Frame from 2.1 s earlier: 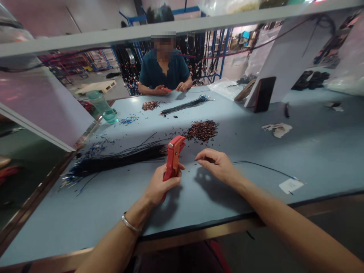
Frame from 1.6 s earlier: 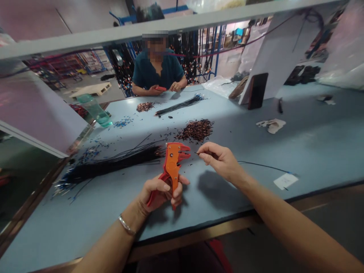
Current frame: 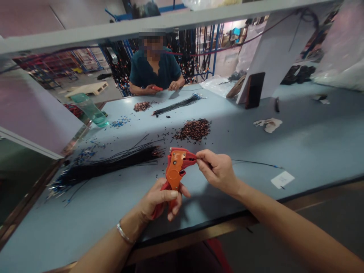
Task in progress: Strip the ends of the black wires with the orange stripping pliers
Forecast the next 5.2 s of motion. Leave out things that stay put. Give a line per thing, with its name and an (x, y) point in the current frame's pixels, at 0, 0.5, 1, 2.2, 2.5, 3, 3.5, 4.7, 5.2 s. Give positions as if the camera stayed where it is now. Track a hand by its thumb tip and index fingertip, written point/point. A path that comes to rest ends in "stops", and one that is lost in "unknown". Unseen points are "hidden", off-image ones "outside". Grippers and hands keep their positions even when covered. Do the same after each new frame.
orange and red stripping pliers: (173, 177) (173, 174) (144, 165) (186, 180) (186, 179) (186, 179) (186, 177) (172, 174) (172, 175)
black wire with blue tip: (237, 161) (234, 161) (243, 158) (237, 169) (235, 168) (235, 168) (236, 167) (241, 164) (237, 158)
left hand: (178, 194)/(187, 196) (177, 191)/(189, 189) (154, 180)/(169, 170) (174, 188)/(179, 173) (173, 187)/(177, 172) (172, 188)/(178, 173) (172, 186)/(178, 179) (174, 199)/(186, 187) (174, 200)/(187, 188)
right hand: (199, 160)/(196, 163) (197, 158)/(193, 159) (203, 151)/(202, 155) (188, 173)/(189, 172) (187, 176)/(190, 176) (186, 181)/(190, 177) (186, 178)/(192, 177) (198, 155)/(195, 155) (196, 157)/(196, 158)

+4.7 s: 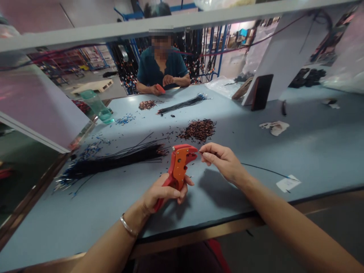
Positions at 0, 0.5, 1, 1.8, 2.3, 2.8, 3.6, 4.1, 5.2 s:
black wire with blue tip: (247, 165) (243, 159) (242, 157) (242, 154) (241, 159) (242, 157) stops
left hand: (179, 196)/(191, 185) (179, 197)/(192, 186) (179, 199)/(193, 188) (183, 195)/(187, 195) (185, 194)/(187, 198) (180, 199)/(197, 188) (182, 192)/(192, 178) (182, 187)/(193, 173) (191, 193)/(187, 192)
right hand: (203, 154)/(200, 155) (201, 156)/(202, 157) (202, 157)/(201, 161) (204, 159)/(203, 163) stops

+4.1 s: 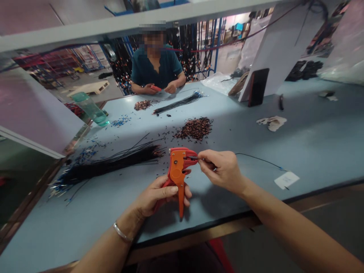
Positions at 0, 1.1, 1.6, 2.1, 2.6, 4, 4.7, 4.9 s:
orange and red stripping pliers: (176, 177) (176, 178) (174, 177) (159, 165) (166, 165) (186, 179) stops
black wire with blue tip: (238, 153) (237, 155) (237, 157) (238, 156) (236, 160) (231, 163) stops
left hand: (178, 190)/(189, 174) (187, 196)/(184, 194) (184, 191)/(176, 198) (170, 178)/(173, 173) (175, 179)/(173, 169) (177, 183)/(180, 172) (177, 185)/(180, 176) (177, 184)/(180, 179)
right hand: (204, 160)/(200, 164) (203, 160)/(199, 164) (202, 161)/(198, 164) (202, 157)/(199, 160) (197, 160)/(197, 163) (189, 179)/(192, 177) (189, 180)/(193, 179) (188, 181)/(193, 181)

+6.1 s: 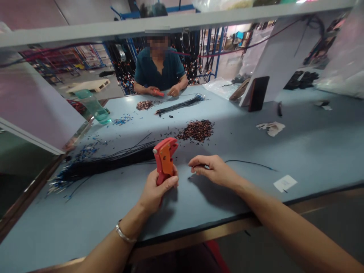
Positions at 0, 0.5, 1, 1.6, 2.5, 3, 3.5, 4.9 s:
orange and red stripping pliers: (165, 163) (164, 163) (170, 168) (173, 168) (185, 181) (187, 182) (173, 170) (178, 176)
black wire with blue tip: (233, 160) (236, 161) (228, 161) (223, 161) (225, 160) stops
left hand: (178, 177)/(176, 174) (173, 175)/(177, 170) (178, 180)/(182, 175) (183, 185)/(180, 183) (177, 185)/(181, 172) (175, 187)/(182, 173) (182, 189)/(186, 179) (180, 193)/(191, 187)
right hand: (195, 170)/(190, 169) (204, 169)/(200, 166) (201, 158)/(197, 159) (206, 155)/(202, 157) (201, 164)/(199, 167) (200, 166)/(200, 169) (202, 161)/(202, 163) (204, 161)/(202, 165)

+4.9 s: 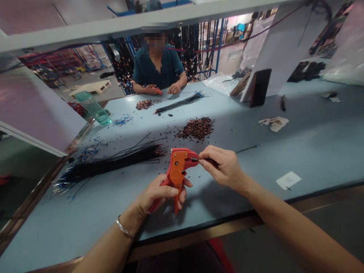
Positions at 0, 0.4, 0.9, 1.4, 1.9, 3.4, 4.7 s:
orange and red stripping pliers: (176, 176) (176, 176) (176, 176) (175, 176) (175, 175) (158, 162) (187, 180)
black wire with blue tip: (225, 157) (223, 158) (225, 159) (224, 159) (225, 160) (228, 159) (230, 167)
left hand: (178, 193)/(190, 186) (178, 192)/(190, 185) (180, 190)/(187, 189) (181, 189)/(186, 190) (180, 189)/(187, 188) (165, 173)/(173, 169) (178, 184)/(181, 172)
right hand: (202, 160)/(200, 164) (201, 159)/(199, 164) (200, 160)/(199, 164) (201, 159)/(199, 163) (200, 159)/(200, 163) (202, 154)/(202, 159) (190, 174)/(194, 175)

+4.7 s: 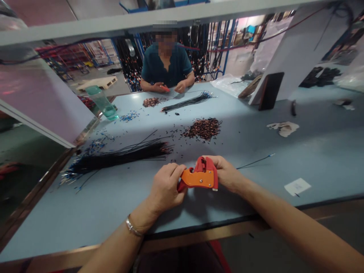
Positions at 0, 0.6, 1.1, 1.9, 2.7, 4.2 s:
orange and red stripping pliers: (193, 178) (193, 179) (193, 178) (171, 160) (181, 170) (184, 175)
black wire with blue tip: (239, 168) (239, 168) (239, 167) (241, 167) (239, 157) (229, 164)
left hand: (184, 182)/(188, 171) (184, 183)/(188, 172) (184, 181)/(186, 180) (182, 172)/(177, 172) (184, 185)/(193, 184) (188, 192)/(194, 191)
right hand: (197, 172)/(201, 174) (196, 177)/(199, 176) (195, 179)/(201, 177) (198, 168)/(199, 170) (208, 155)/(206, 155) (208, 158)/(206, 163)

